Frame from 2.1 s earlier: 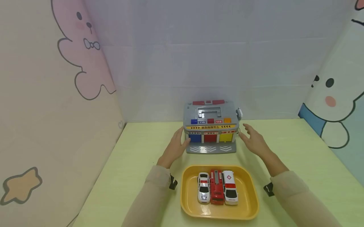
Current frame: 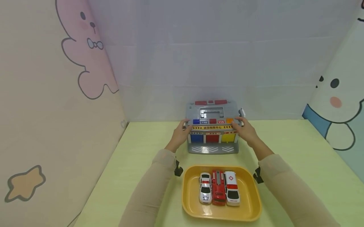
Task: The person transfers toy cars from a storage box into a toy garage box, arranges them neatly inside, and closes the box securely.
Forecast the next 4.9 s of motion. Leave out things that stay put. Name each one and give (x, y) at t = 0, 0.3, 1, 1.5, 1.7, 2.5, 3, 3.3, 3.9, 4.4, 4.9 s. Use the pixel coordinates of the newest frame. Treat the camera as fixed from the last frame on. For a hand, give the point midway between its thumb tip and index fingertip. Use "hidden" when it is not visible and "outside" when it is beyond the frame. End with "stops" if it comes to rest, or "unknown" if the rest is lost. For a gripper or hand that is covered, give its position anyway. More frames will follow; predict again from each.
right hand: (233, 119) (233, 119) (233, 120) (233, 120) (232, 120) (234, 122) (238, 129) (239, 136) (240, 152) (238, 169) (234, 178)

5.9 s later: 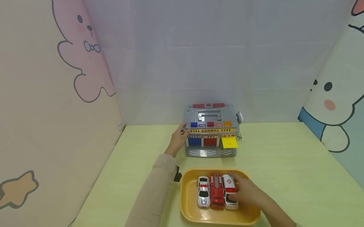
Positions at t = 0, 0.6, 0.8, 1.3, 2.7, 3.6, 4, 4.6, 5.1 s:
white toy ambulance: (230, 191) (230, 192) (230, 192) (229, 191) (229, 191) (238, 184) (241, 179) (244, 173) (246, 168)
right hand: (227, 186) (226, 187) (227, 187) (226, 187) (225, 186) (236, 176) (239, 171) (243, 166) (245, 161)

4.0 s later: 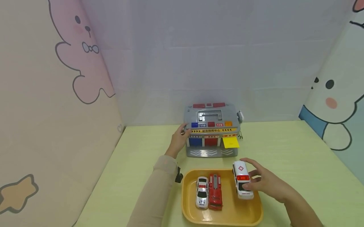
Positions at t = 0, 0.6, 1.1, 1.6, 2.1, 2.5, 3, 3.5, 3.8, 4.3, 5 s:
white toy ambulance: (243, 180) (246, 174) (248, 168) (249, 163) (249, 159) (248, 157) (246, 154) (243, 155) (241, 155) (235, 156) (231, 157)
right hand: (241, 171) (244, 166) (247, 161) (248, 157) (248, 154) (247, 152) (245, 149) (243, 150) (240, 150) (235, 150) (231, 148)

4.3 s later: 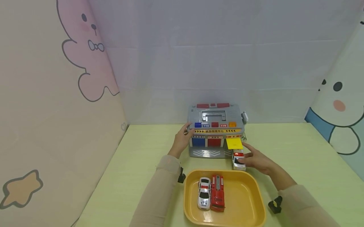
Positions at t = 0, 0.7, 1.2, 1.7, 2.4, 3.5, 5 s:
white toy ambulance: (238, 158) (234, 158) (233, 158) (233, 157) (232, 154) (230, 151) hidden
right hand: (238, 151) (235, 150) (234, 149) (234, 151) (236, 150) (236, 148) (240, 143)

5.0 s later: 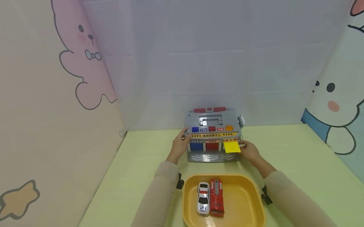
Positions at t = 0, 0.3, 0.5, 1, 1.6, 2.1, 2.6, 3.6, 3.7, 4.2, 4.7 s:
right hand: (238, 146) (239, 142) (241, 138) (236, 137) (232, 137) (231, 137) (231, 136) (231, 136) (231, 136) (229, 135) (224, 133)

